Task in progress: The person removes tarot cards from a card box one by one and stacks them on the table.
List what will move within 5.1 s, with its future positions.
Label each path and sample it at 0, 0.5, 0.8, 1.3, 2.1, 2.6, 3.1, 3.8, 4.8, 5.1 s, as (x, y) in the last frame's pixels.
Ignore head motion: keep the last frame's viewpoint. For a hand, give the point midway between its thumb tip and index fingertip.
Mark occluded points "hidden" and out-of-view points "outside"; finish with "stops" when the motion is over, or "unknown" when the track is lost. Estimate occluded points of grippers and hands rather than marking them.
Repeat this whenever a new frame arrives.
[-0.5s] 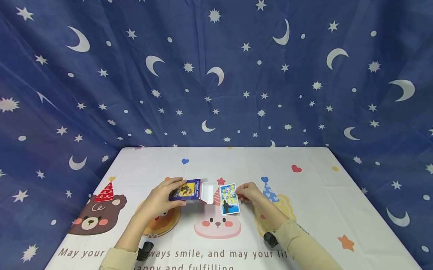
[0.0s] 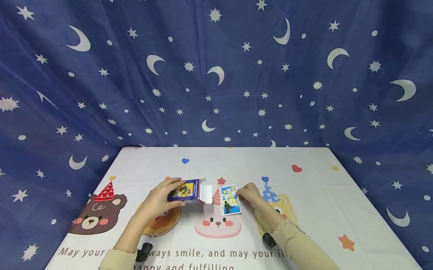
right hand: (237, 195) (238, 195) (238, 196) (238, 196) (238, 195) (238, 196) (240, 203) (239, 207) (239, 202) (235, 194)

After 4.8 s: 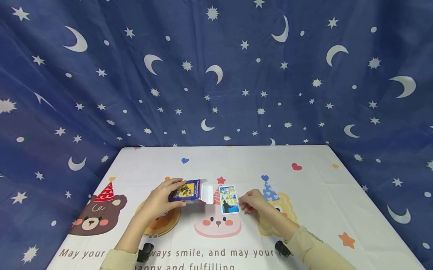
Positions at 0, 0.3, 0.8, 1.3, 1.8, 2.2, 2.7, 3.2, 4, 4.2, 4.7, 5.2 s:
purple tarot card box: (186, 191) (192, 188) (192, 191) (192, 188) (193, 187) (196, 187) (198, 185) (198, 185) (195, 185) (194, 185) (192, 184) (190, 186)
left hand: (186, 192) (192, 190) (192, 193) (192, 189) (193, 189) (195, 189) (198, 187) (198, 187) (196, 188) (194, 188) (192, 187) (189, 188)
right hand: (239, 201) (235, 193) (229, 191) (217, 188) (212, 188) (212, 188) (213, 187) (213, 189) (218, 191) (221, 191) (228, 189) (233, 186)

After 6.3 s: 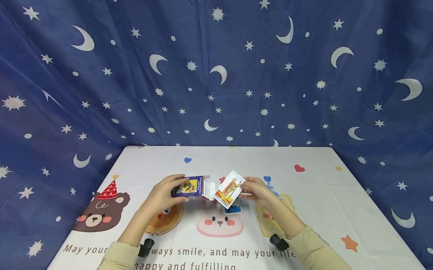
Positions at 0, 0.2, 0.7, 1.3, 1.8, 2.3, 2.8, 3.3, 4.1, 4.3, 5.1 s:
tarot card with yellow-orange figure holding a staff: (229, 189) (232, 191) (233, 194) (236, 198) (236, 193) (235, 192) (236, 196) stops
right hand: (238, 184) (239, 184) (238, 186) (239, 187) (243, 187) (242, 190) (242, 194) stops

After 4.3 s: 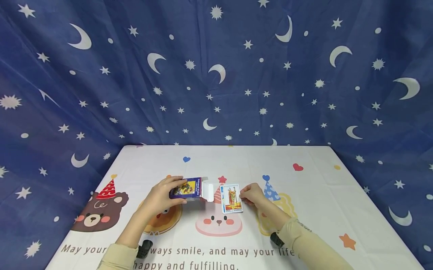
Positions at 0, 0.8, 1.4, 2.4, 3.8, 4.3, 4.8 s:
right hand: (239, 196) (239, 195) (240, 196) (237, 190) (224, 185) stops

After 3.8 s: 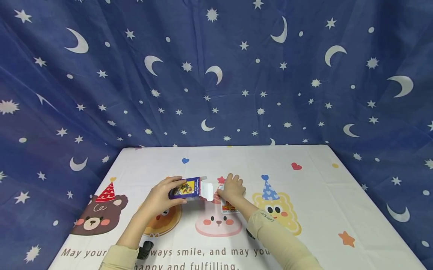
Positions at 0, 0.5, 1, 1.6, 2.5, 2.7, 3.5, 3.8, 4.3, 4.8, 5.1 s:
purple tarot card box: (186, 188) (186, 188) (187, 189) (186, 189) (191, 190) (192, 191) (194, 189) stops
left hand: (186, 191) (186, 191) (186, 191) (186, 191) (191, 193) (192, 195) (195, 192) stops
right hand: (223, 185) (222, 184) (224, 186) (226, 186) (228, 184) (223, 186) (215, 187) (213, 188) (210, 188) (210, 188) (214, 192)

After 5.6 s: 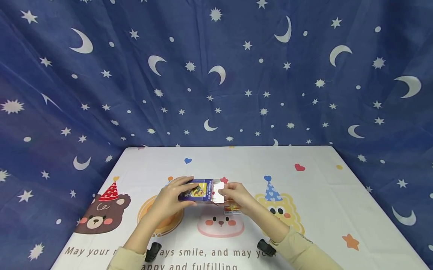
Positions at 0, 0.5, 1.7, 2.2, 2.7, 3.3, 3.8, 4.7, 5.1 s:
purple tarot card box: (197, 190) (194, 190) (185, 186) stops
tarot card with red-robed figure: (219, 193) (219, 191) (227, 188) (237, 194) (237, 194) (237, 195) (239, 198) (237, 198) (236, 195)
left hand: (197, 194) (195, 193) (186, 189) (184, 190) unknown
right hand: (219, 193) (224, 190) (238, 186) (241, 184) (241, 184) (242, 184) (243, 187) (241, 191) (241, 190)

